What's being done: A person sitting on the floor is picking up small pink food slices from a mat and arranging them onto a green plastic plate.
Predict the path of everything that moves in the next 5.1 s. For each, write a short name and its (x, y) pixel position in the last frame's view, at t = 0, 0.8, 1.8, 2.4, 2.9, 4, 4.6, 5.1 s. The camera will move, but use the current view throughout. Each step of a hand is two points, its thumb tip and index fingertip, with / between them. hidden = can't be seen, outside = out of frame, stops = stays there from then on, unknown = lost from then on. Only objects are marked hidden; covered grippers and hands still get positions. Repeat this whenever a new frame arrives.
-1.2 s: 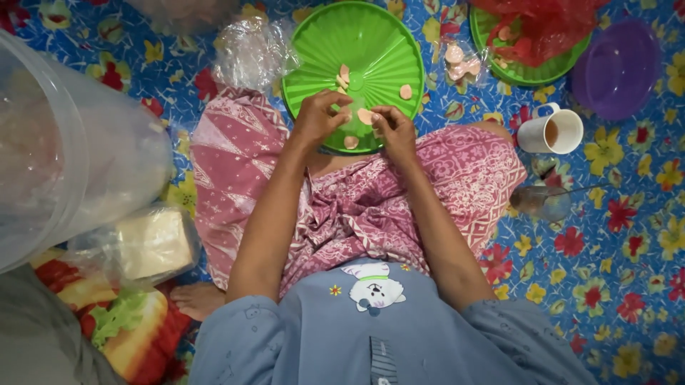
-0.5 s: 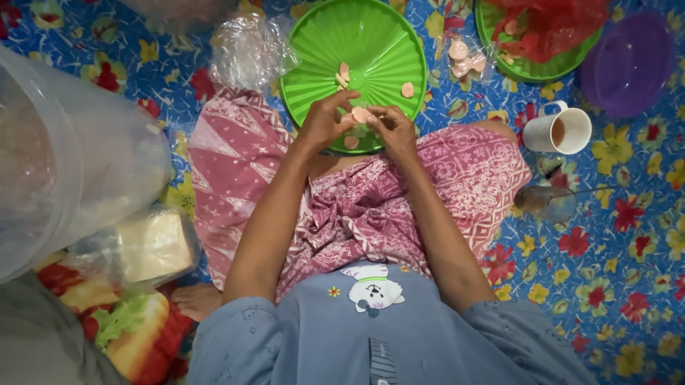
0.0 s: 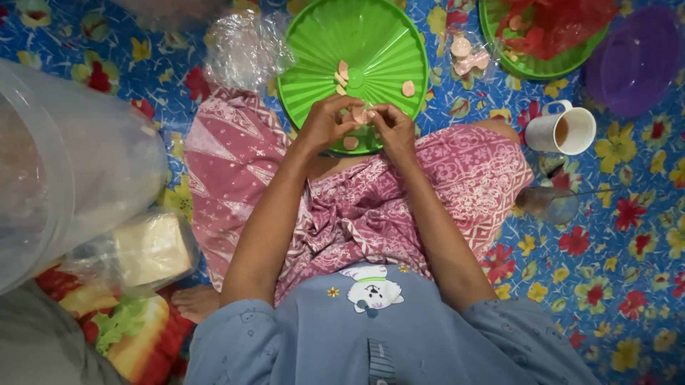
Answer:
round pink food slice: (359, 113) (345, 112) (336, 108) hidden hidden hidden hidden hidden
round pink food slice: (351, 142) (351, 142) (364, 116) (357, 115) (354, 115) hidden hidden hidden
left hand: (356, 129)/(364, 105) (347, 120)/(352, 98) (341, 120)/(346, 97) (348, 124)/(355, 102) (348, 120)/(356, 98) (347, 119)/(345, 117) (340, 104)/(338, 112) (318, 83)/(323, 78)
right hand: (371, 115)/(370, 110) (371, 115)/(370, 109) (365, 122)/(371, 115) (367, 118)/(367, 112) (365, 117)/(367, 110) (353, 129)/(357, 127) (354, 129)/(358, 130) (471, 75)/(473, 70)

